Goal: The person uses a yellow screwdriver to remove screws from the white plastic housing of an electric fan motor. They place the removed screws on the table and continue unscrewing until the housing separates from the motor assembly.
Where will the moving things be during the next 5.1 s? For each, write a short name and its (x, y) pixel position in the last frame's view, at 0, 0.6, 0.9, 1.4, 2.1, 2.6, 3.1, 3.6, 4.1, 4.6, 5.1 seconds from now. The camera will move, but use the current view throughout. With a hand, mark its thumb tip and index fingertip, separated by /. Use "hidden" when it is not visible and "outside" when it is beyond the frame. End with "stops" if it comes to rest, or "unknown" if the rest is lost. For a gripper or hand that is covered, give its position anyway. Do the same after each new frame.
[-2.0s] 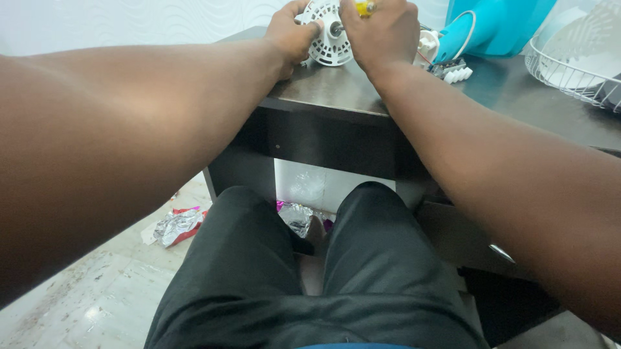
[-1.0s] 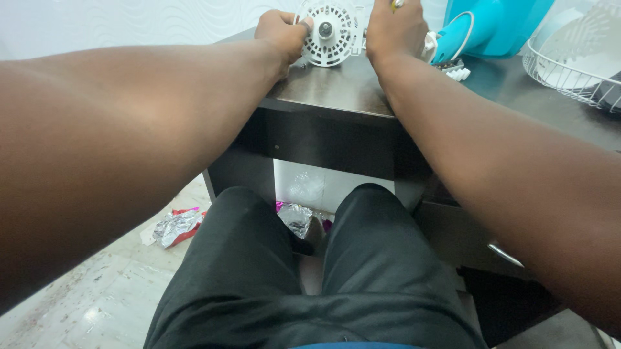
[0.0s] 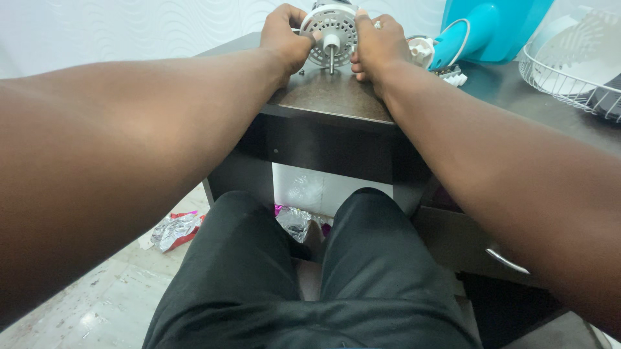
yellow screwdriver: (377, 23) (377, 24) (374, 24) (369, 29) (370, 25) (378, 15) (359, 25) (370, 22) (362, 28) (354, 35) (356, 34)
left hand: (318, 35)/(306, 25) (316, 38)/(304, 27) (314, 31)/(303, 15) (310, 18)/(296, 7) (312, 27)/(303, 23) (332, 23)/(303, 32) (337, 20)/(302, 27) (331, 30)/(311, 20) (327, 25)/(314, 23) (337, 23)/(309, 15) (329, 32)/(314, 11)
right hand: (360, 11)/(360, 32) (360, 11)/(358, 30) (356, 12)/(355, 35) (349, 30)/(357, 38) (346, 25)/(348, 48) (366, 0)/(374, 13) (345, 28)/(349, 22) (365, 16)/(369, 15) (355, 26)/(363, 22) (342, 37)/(348, 40) (344, 41)/(355, 40)

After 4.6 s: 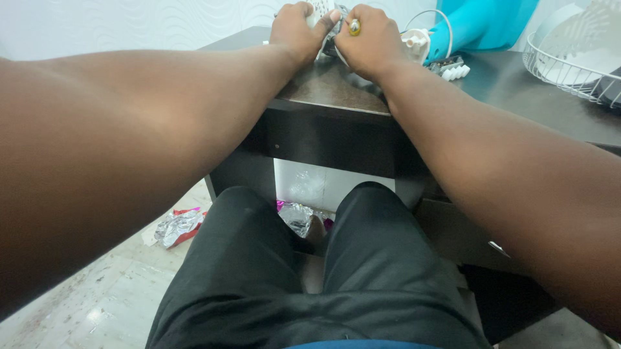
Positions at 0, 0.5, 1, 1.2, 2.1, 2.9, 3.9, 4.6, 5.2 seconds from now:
fan motor with white plastic housing: (331, 26) (331, 22) (332, 24) (333, 23) (337, 26) (334, 27) (341, 20) (349, 15) (352, 15)
yellow screwdriver: (354, 27) (356, 26) (356, 39) (360, 38) (369, 36) (375, 14) hidden hidden hidden
left hand: (337, 15)/(308, 8) (329, 24)/(313, 4) (329, 36)/outside (331, 38)/outside (343, 40)/(319, 10) (315, 36)/(305, 33) (327, 53)/(313, 4) (312, 50)/(323, 0) (337, 17)/outside
right hand: (342, 29)/(348, 32) (344, 33)/(355, 32) (342, 48)/(349, 42) (343, 43)/(353, 38) (357, 49)/(370, 27) (353, 20)/outside (347, 36)/outside (353, 38)/(388, 3) (350, 39)/(382, 11)

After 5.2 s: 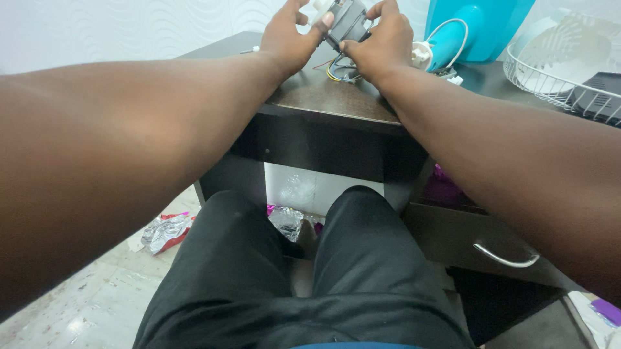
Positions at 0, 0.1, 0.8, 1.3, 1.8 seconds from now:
fan motor with white plastic housing: (344, 21) (343, 20) (337, 26) (330, 31) (328, 32)
left hand: (329, 22)/outside (335, 35)/outside (333, 49)/(319, 2) (312, 47)/(304, 6) (308, 43)/(299, 11)
right hand: (343, 45)/(374, 18) (342, 46)/(374, 19) (338, 53)/(359, 32) (346, 58)/(373, 17) (349, 60)/(374, 21)

